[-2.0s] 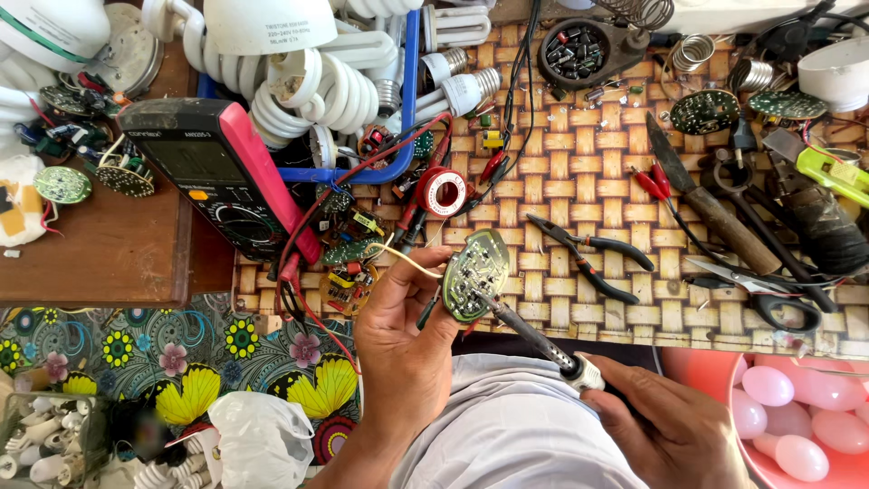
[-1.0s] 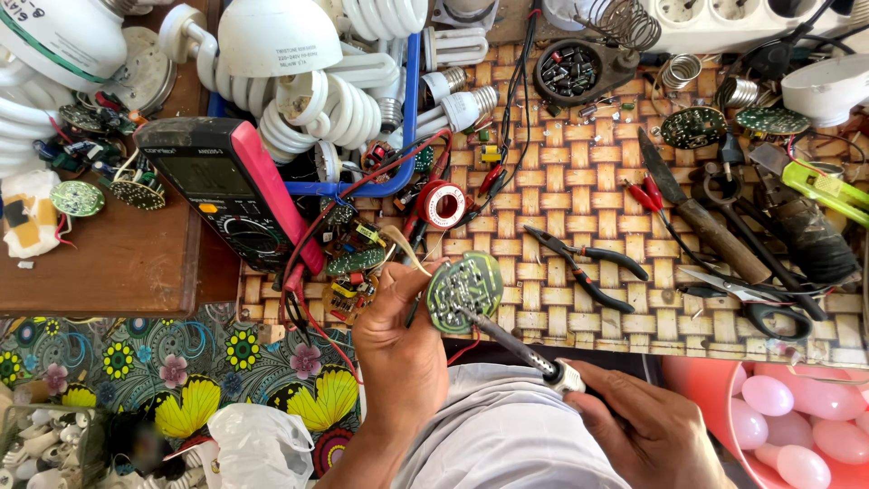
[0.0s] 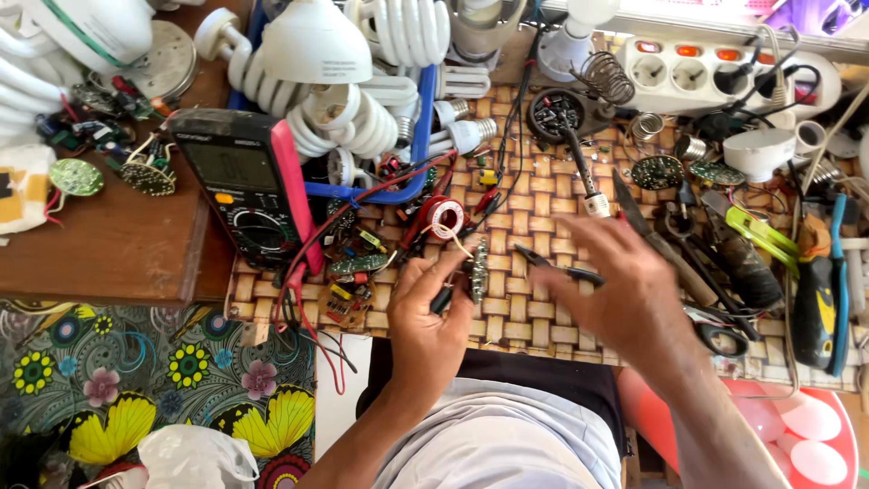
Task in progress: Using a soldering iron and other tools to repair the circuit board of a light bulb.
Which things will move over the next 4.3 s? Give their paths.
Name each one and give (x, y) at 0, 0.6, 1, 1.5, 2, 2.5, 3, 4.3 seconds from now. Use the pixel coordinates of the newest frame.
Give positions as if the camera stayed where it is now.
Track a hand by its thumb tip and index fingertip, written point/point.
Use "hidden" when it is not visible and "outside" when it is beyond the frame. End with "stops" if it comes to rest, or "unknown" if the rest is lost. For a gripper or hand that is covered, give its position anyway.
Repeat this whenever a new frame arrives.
round green and black circuit board with red and cream wires: (478, 270) (512, 288) (526, 294) (528, 297) (521, 290) (501, 292) (495, 303) (507, 314)
small teal capacitor with wire leads: (441, 299) (433, 296) (433, 289) (433, 281) (433, 274) stops
left hand: (465, 277)/(467, 240) (460, 286)/(452, 261) (452, 272)/(456, 258) (458, 271)/(459, 262) (478, 301)/(486, 286) (463, 302)/(473, 285) (455, 314)/(466, 296) (472, 323)/(477, 314)
right hand: (536, 277)/(555, 217) (515, 334)/(518, 247) (549, 332)/(523, 249) (553, 333)/(522, 252) (533, 333)/(524, 247) (508, 332)/(512, 259) (502, 349)/(507, 265) (517, 355)/(527, 289)

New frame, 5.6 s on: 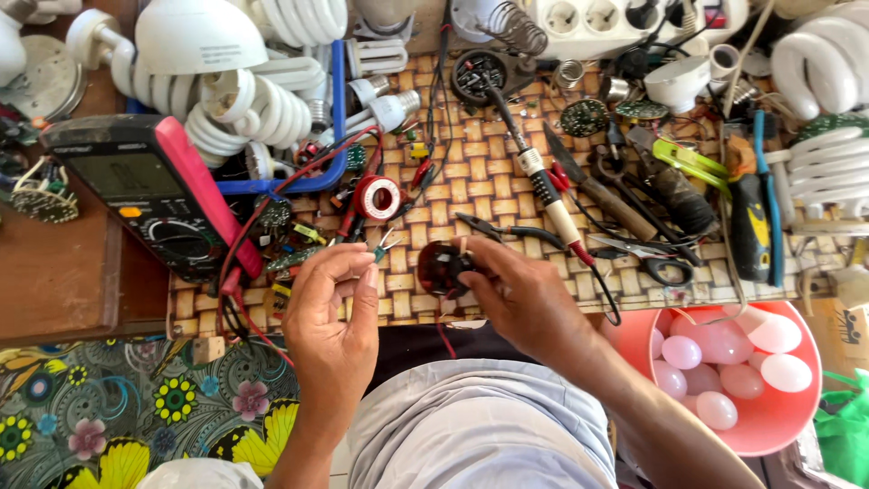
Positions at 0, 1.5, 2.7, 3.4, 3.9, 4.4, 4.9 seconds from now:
round green circuit board with yellow transformer: (584, 117) (618, 103) (551, 258) (514, 309) (492, 304) (486, 285) (478, 267)
left hand: (369, 273)/(372, 266) (467, 271)/(466, 253) (452, 309)/(466, 300) (487, 371)/(470, 277) (489, 336)/(469, 283) (481, 313)/(464, 261) (464, 289)/(455, 233)
right hand: (467, 277)/(464, 246) (647, 96)/(649, 89) (577, 233)/(568, 224) (543, 288)/(538, 279) (531, 289)/(514, 278) (521, 284)/(511, 261) (516, 277)/(503, 244)

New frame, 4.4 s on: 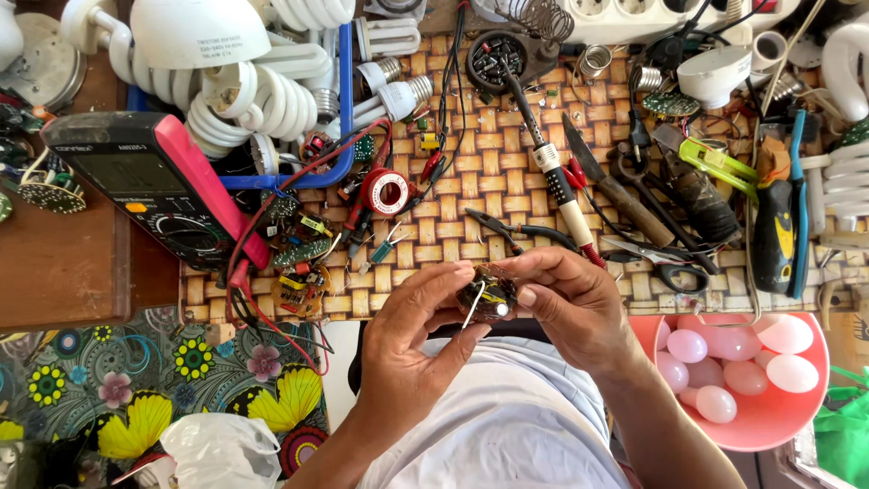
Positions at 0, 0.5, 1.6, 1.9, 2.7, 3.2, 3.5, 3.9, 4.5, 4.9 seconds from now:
soldering iron with white collar: (547, 158) (547, 158) (547, 158) (547, 158) (564, 187) (553, 226) (552, 228) (551, 233) (552, 236) (548, 242)
round green circuit board with yellow transformer: (489, 296) (482, 276) (497, 262) (464, 259) (464, 261) (498, 253) (501, 242) (508, 255) (504, 256) (492, 253)
left hand: (482, 328)/(467, 277) (466, 302)/(460, 243) (480, 272)/(489, 247) (441, 253)/(459, 235) (441, 255)/(456, 237) (490, 280)/(482, 228) (492, 265)/(483, 235) (504, 272)/(494, 252) (490, 273)/(486, 244) (481, 262)/(473, 225)
right hand: (525, 295)/(516, 270) (520, 289)/(509, 252) (527, 266)/(529, 249) (576, 197)/(585, 182) (569, 204)/(580, 193) (524, 246)/(526, 240) (525, 252)/(524, 236) (518, 256)/(519, 246) (519, 257)/(517, 251) (515, 267)/(527, 260)

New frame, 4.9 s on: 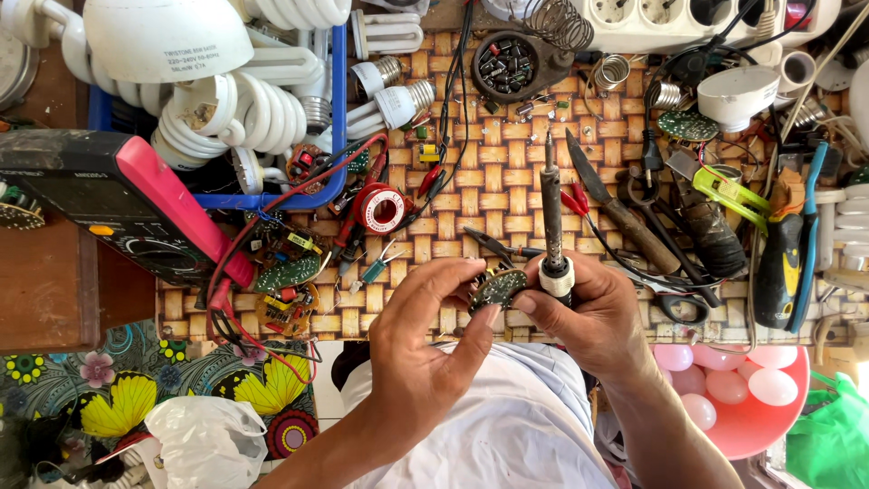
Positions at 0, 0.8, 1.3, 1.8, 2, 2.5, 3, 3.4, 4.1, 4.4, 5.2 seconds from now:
soldering iron with white collar: (555, 276) (556, 288) (585, 330) (574, 333) (580, 331) (640, 250) (577, 345) (577, 351) (579, 353) (577, 352) (574, 348)
round green circuit board with yellow transformer: (497, 289) (474, 304) (422, 322) (419, 327) (419, 327) (413, 301) (421, 322) (421, 332) (427, 342) stops
left hand: (487, 309)/(480, 267) (468, 302)/(470, 282) (421, 318)/(430, 299) (419, 326)/(425, 303) (421, 325)/(427, 303) (409, 301)/(413, 275) (423, 319)/(429, 298) (423, 333)/(429, 305) (410, 329)/(430, 314) (413, 328)/(432, 305) (419, 346)/(431, 314)
right hand: (519, 299)/(532, 291) (550, 307)/(532, 278) (585, 340)/(594, 296) (571, 344)/(579, 306) (576, 341)/(587, 304) (630, 246)/(661, 224) (567, 354)/(586, 321) (563, 358)/(582, 325) (567, 363)/(580, 327) stops

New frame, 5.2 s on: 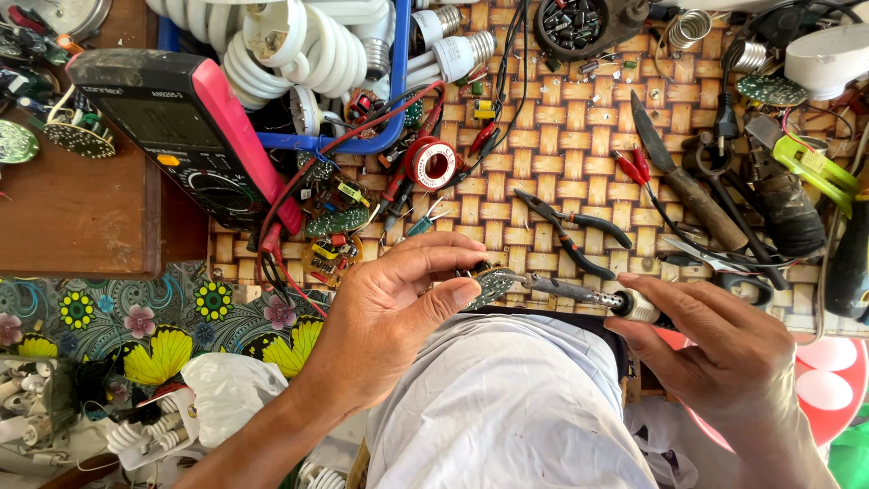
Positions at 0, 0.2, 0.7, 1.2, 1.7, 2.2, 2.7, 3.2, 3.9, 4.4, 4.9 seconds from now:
round green circuit board with yellow transformer: (486, 287) (478, 276) (488, 298) (477, 294) (489, 299) stops
left hand: (473, 290)/(485, 261) (476, 298)/(487, 262) (490, 331)/(491, 280) (478, 318)/(488, 282) (475, 297)/(484, 275) (475, 304)/(483, 281) (477, 303)/(482, 282) (476, 308)/(481, 284) (476, 298)/(485, 279) (478, 292)/(488, 275) (485, 303)/(497, 270)
right hand: (614, 324)/(633, 284) (615, 319)/(632, 283) (621, 327)/(647, 286) (610, 322)/(634, 286) (609, 317)/(632, 283) (604, 325)/(626, 287) (606, 321)/(632, 286) (605, 309)/(637, 280) (611, 320)/(637, 290) (614, 330)/(632, 297) (621, 331)/(640, 296)

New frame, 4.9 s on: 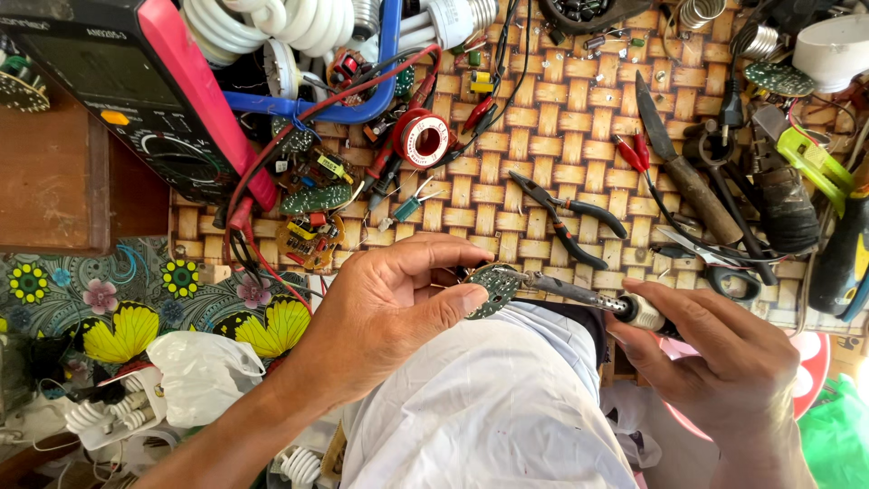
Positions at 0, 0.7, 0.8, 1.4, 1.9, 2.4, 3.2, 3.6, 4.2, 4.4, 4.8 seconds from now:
left hand: (479, 294)/(491, 259) (478, 289)/(489, 255) (477, 285)/(490, 254) (477, 282)/(492, 253) (479, 278)/(493, 249) (482, 281)/(492, 252) (482, 285)/(497, 247) (481, 282)/(496, 247) (471, 258)/(493, 248) stops
right hand: (616, 325)/(637, 290) (610, 325)/(629, 292) (610, 326)/(624, 291) (609, 325)/(624, 292) (616, 325)/(631, 288) (613, 321)/(628, 288) (614, 316)/(639, 289) (614, 315)/(638, 284) (611, 315)/(634, 284) stops

